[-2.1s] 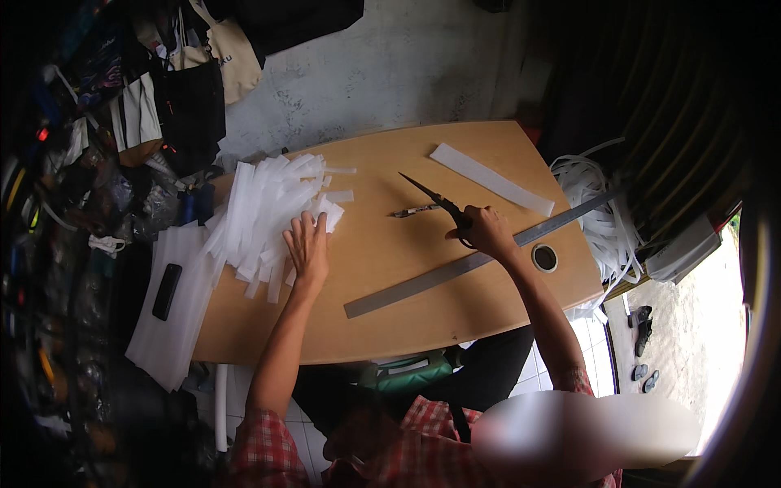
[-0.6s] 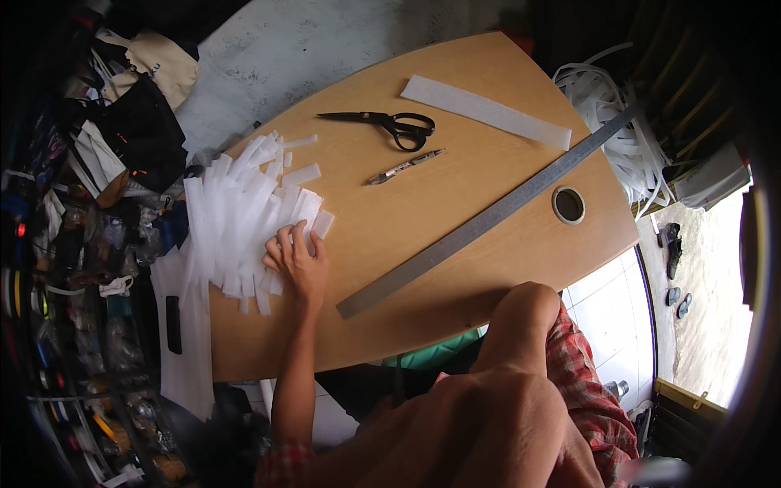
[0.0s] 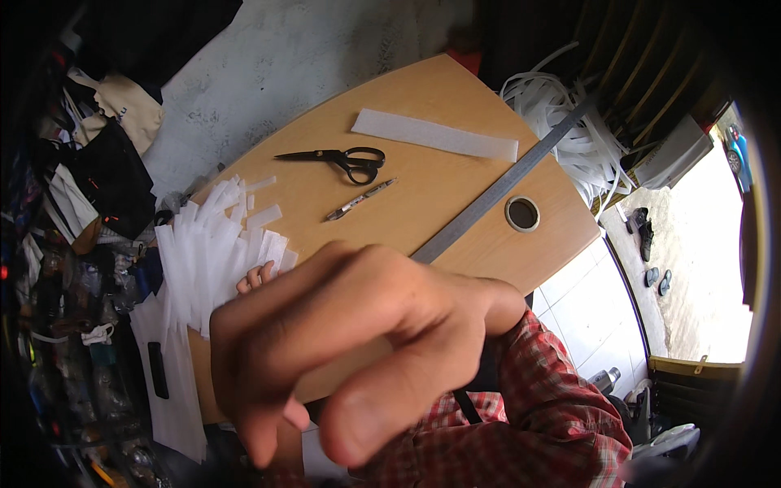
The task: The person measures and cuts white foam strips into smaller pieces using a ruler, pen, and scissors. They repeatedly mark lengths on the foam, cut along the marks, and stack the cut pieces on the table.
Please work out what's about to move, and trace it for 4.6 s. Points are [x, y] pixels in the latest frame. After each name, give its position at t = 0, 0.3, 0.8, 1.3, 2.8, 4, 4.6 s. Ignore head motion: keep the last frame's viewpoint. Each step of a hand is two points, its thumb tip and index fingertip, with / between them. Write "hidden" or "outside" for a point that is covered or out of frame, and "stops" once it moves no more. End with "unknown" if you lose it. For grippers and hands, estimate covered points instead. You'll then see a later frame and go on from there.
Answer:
pen: [359, 200] [359, 200] [359, 200] [359, 200] [441, 215] [440, 226] [359, 200]
white foam strip: [436, 134] [437, 133] [424, 120] [367, 259] [382, 257] stops
left hand: [280, 276]/[273, 266] [282, 268]/[276, 258] [283, 265]/[275, 258] [314, 300]/[319, 290] [359, 311]/[360, 289] stops
right hand: [315, 448]/[275, 424] [426, 132]/[433, 114] [474, 139]/[470, 113] [408, 248]/[380, 222] [404, 235]/[410, 238] [410, 248]/[417, 247] [374, 204]/[377, 187]

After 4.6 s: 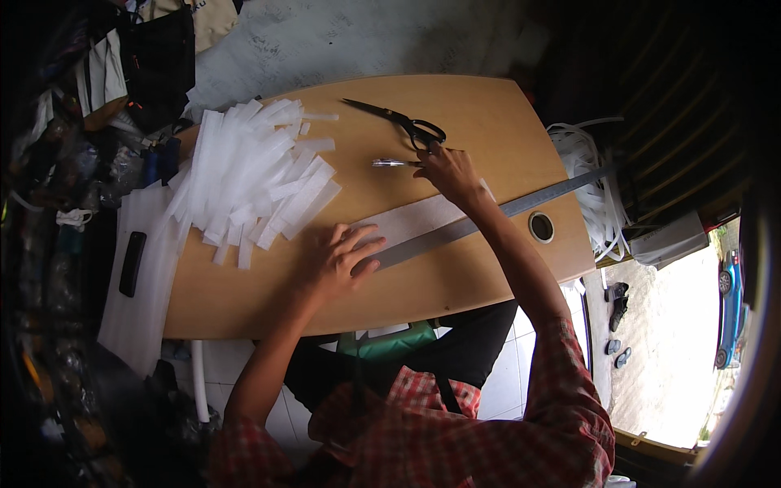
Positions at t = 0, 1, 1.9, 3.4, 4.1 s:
black scissors: [404, 121] [455, 124] [456, 310] [442, 312] [405, 329]
white foam strip: [419, 218] [408, 215] [402, 191] [376, 252] [339, 214]
left hand: [374, 263]/[381, 245] [373, 254]/[371, 241] [389, 211]/[387, 187] [393, 232]/[389, 225] [287, 174]/[292, 179]
right hand: [416, 173]/[424, 160] [465, 147]/[461, 144] [457, 366]/[464, 333] [442, 356]/[440, 319] [405, 383]/[422, 350]

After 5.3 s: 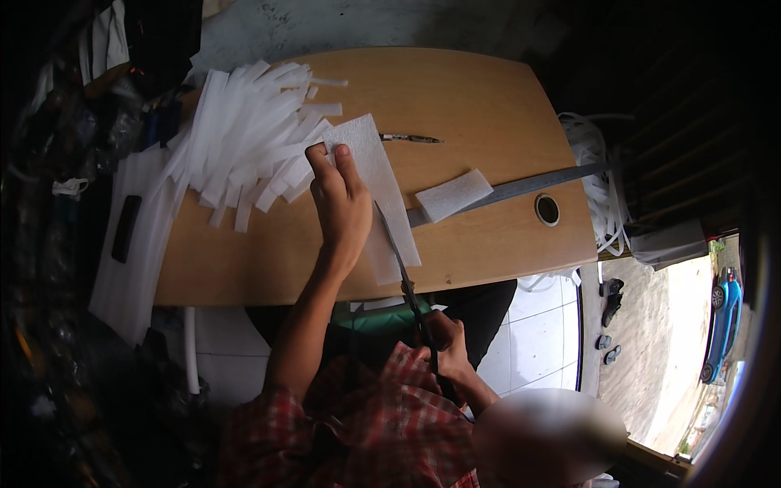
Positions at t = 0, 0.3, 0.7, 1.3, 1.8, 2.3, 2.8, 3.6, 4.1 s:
black scissors: [410, 294] [411, 296] [414, 299] [416, 289] [408, 252] [478, 243] [504, 242] stops
white foam strip: [379, 199] [388, 207] [397, 219] [405, 232] [376, 254] [427, 189] [444, 194] [239, 79] [256, 119]
short white foam piece: [453, 195] [453, 195] [453, 195] [453, 195] [453, 195] [453, 195] [453, 195] [453, 195] [438, 191]
narrow white foam strip: hidden hidden hidden hidden [442, 189] [442, 189] [463, 189] [255, 72] hidden
left hand: [343, 147]/[335, 149] [352, 156]/[347, 156] [370, 168]/[365, 166] [388, 180]/[380, 187] [374, 196]/[368, 207] [424, 163]/[410, 158] [449, 173]/[421, 133] [240, 88]/[231, 68] [430, 202]/[418, 177]
right hand: [405, 358]/[423, 334] [409, 358]/[418, 331] [408, 353]/[419, 331] [403, 336]/[416, 313] [396, 295]/[413, 287] [476, 285]/[468, 274] [509, 268]/[495, 271] [515, 267]/[497, 272] [518, 275]/[497, 272]

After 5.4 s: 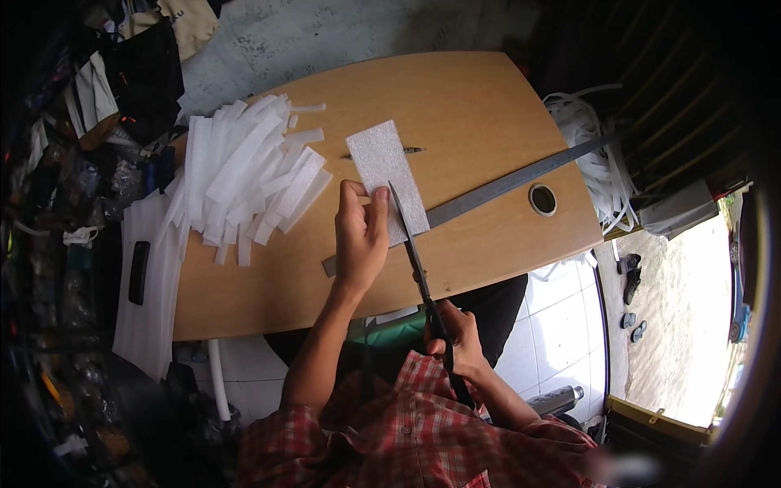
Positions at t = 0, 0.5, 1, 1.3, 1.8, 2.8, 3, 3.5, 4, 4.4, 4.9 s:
black scissors: [423, 288] [427, 279] [424, 276] [425, 280] [424, 274] [414, 275] [421, 256] [489, 220] [488, 220] [484, 217] [473, 194]
short white foam piece: [387, 182] [400, 200] [387, 206] [389, 220] [385, 242] [389, 280] [396, 283] [440, 142] [442, 147] [203, 129] hidden
short narrow white foam piece: hidden hidden hidden hidden hidden [402, 196] [402, 196] [440, 142] [456, 153] [214, 124] hidden
left hand: [383, 189]/[374, 200] [396, 210]/[387, 219] [374, 197]/[372, 219] [380, 207]/[378, 225] [383, 221]/[376, 241] [378, 233]/[371, 249] [387, 239]/[375, 254] [438, 145]/[426, 130] [435, 160]/[435, 137] [232, 156]/[219, 130] [306, 198]/[296, 178]
right hand: [427, 352]/[425, 313] [430, 345]/[434, 320] [438, 345]/[439, 316] [441, 345]/[443, 319] [440, 336]/[443, 310] [431, 318]/[432, 305] [439, 305]/[436, 292] [507, 256]/[484, 255] [510, 255]/[485, 256] [504, 256]/[484, 252] [467, 228]/[489, 230]

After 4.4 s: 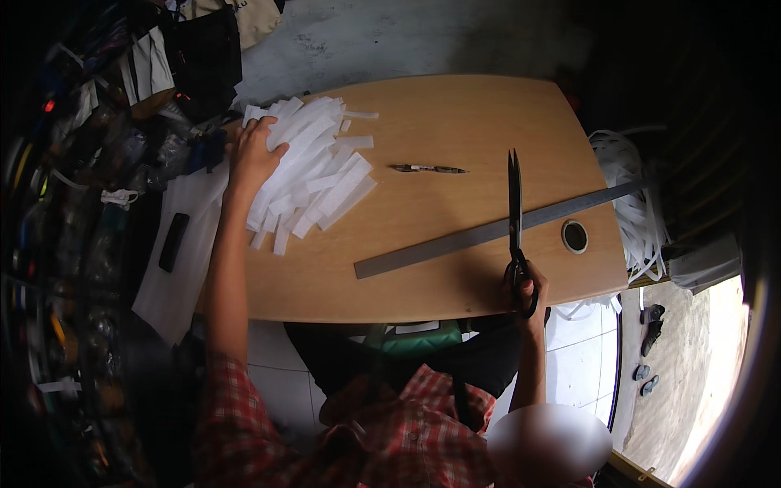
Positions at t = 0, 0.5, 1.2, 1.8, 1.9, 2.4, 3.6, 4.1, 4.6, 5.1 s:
black scissors: [515, 245] [509, 221] [483, 144] [489, 154] stops
left hand: [284, 149]/[275, 122] [349, 200]/[343, 180] [384, 240]/[380, 225] [375, 234]/[371, 223] [376, 229]/[372, 220] [509, 252]/[514, 246] unknown
right hand: [527, 285]/[511, 279] [498, 253]/[519, 258] [496, 171]/[503, 161] [582, 352]/[552, 316] [635, 418]/[604, 396] [694, 339]/[660, 350] [569, 259]/[577, 259] [584, 263]/[589, 259] [592, 264]/[607, 257] [570, 286]/[591, 269]

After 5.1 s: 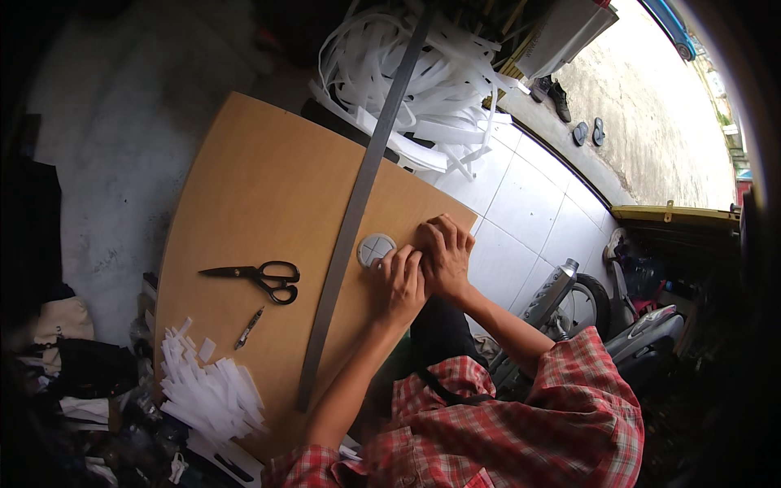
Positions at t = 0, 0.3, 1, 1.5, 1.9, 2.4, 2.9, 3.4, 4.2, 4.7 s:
long white foam strips: [403, 146] [403, 146] [389, 158] [450, 158] [425, 170] [399, 216] [380, 215] [369, 214] [348, 194] [341, 228]
left hand: [422, 271]/[417, 252] [409, 257]/[405, 246] [412, 268]/[405, 258] [417, 213]/[411, 206] [427, 145]/[436, 154] [398, 196]/[399, 206] [381, 192]/[386, 202] [343, 193]/[370, 195] [347, 199]/[356, 190] [350, 228]/[335, 215]
right hand: [422, 254]/[426, 224] [431, 234]/[423, 216] [403, 173]/[402, 155] [436, 162]/[434, 169] [451, 171]/[444, 192] [377, 166]/[375, 164] [436, 118]/[428, 125] [403, 141]/[394, 140] [384, 231]/[372, 184] [378, 266]/[357, 226]

